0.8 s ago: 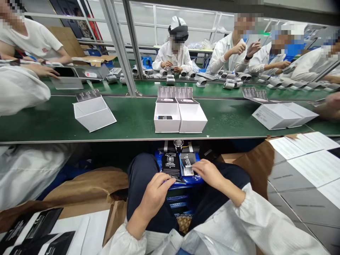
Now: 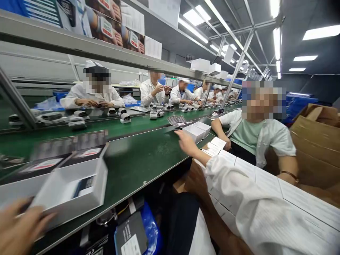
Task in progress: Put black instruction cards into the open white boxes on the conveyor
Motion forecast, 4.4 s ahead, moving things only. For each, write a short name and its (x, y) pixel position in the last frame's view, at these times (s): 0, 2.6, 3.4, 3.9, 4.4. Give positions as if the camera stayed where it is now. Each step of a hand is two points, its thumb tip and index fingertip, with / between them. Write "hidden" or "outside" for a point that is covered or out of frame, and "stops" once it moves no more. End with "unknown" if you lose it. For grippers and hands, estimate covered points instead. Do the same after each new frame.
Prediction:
open white box: (191, 133) (138, 174) (138, 174) (129, 174) outside
open white box: (202, 128) (202, 128) (202, 128) (181, 144) (154, 164)
open white box: hidden hidden (197, 133) (185, 144) (173, 155)
black instruction card: hidden outside (137, 172) (130, 176) outside
right hand: (180, 142)/(174, 133) (132, 252)/(137, 253) (151, 178)/(142, 173) unknown

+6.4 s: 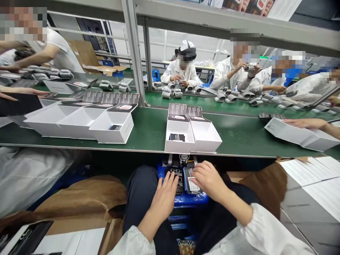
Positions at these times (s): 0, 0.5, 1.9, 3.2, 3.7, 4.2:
open white box: (50, 120) (50, 120) outside hidden hidden hidden
open white box: (80, 124) (80, 124) (24, 112) (31, 115) stops
open white box: (113, 126) (113, 126) (54, 120) (46, 122) stops
open white box: (179, 136) (179, 136) (84, 126) (74, 127) stops
open white box: (206, 136) (206, 136) (117, 130) (109, 129) stops
open white box: (287, 132) (287, 132) (230, 141) (181, 135) stops
open white box: (316, 138) (316, 138) (262, 138) (206, 134) stops
black instruction card: (191, 178) (193, 179) (115, 129) (111, 128) stops
black instruction card: hidden hidden (194, 182) (193, 179) (194, 188) (176, 136)
left hand: (168, 195)/(179, 179) (171, 192)/(181, 187) (101, 138)/(93, 137) (168, 195)/(175, 194) (188, 191)/(193, 185) (170, 189)/(178, 178)
right hand: (191, 179)/(190, 174) (196, 188)/(198, 192) (232, 151)/(238, 155) (197, 189)/(192, 190) (201, 187)/(195, 188) (191, 156)/(186, 154)

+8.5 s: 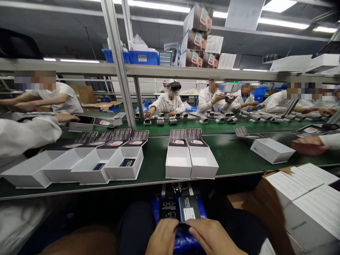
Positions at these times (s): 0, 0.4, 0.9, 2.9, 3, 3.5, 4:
open white box: (63, 166) (63, 166) (63, 166) hidden (45, 163) (44, 171) (44, 171)
open white box: (92, 166) (92, 166) (92, 166) (84, 161) (68, 164) (68, 168) (68, 168)
open white box: (125, 163) (125, 163) (125, 163) (100, 160) (94, 163) stops
open white box: (178, 161) (178, 161) (178, 161) (124, 158) (121, 160) (122, 163) (122, 163)
open white box: (203, 161) (203, 161) (203, 161) (151, 158) (148, 159) stops
open white box: (272, 150) (272, 150) (272, 150) (220, 155) (198, 159) (173, 161) (173, 161)
open white box: hidden hidden hidden (245, 152) (223, 156) (198, 159) (198, 159)
black instruction card: (98, 166) (98, 166) (98, 166) hidden (106, 161) (105, 164) hidden
black instruction card: (183, 226) (177, 161) (178, 162) (128, 158) (126, 160) (127, 164) (127, 164)
black instruction card: hidden (190, 213) (191, 212) (151, 158) stops
right hand: (192, 228)/(186, 230) (186, 165)/(181, 162) (193, 225)/(193, 227) (227, 158)/(232, 163) (204, 163)/(211, 166) (191, 209)/(188, 202) (195, 220)/(197, 224)

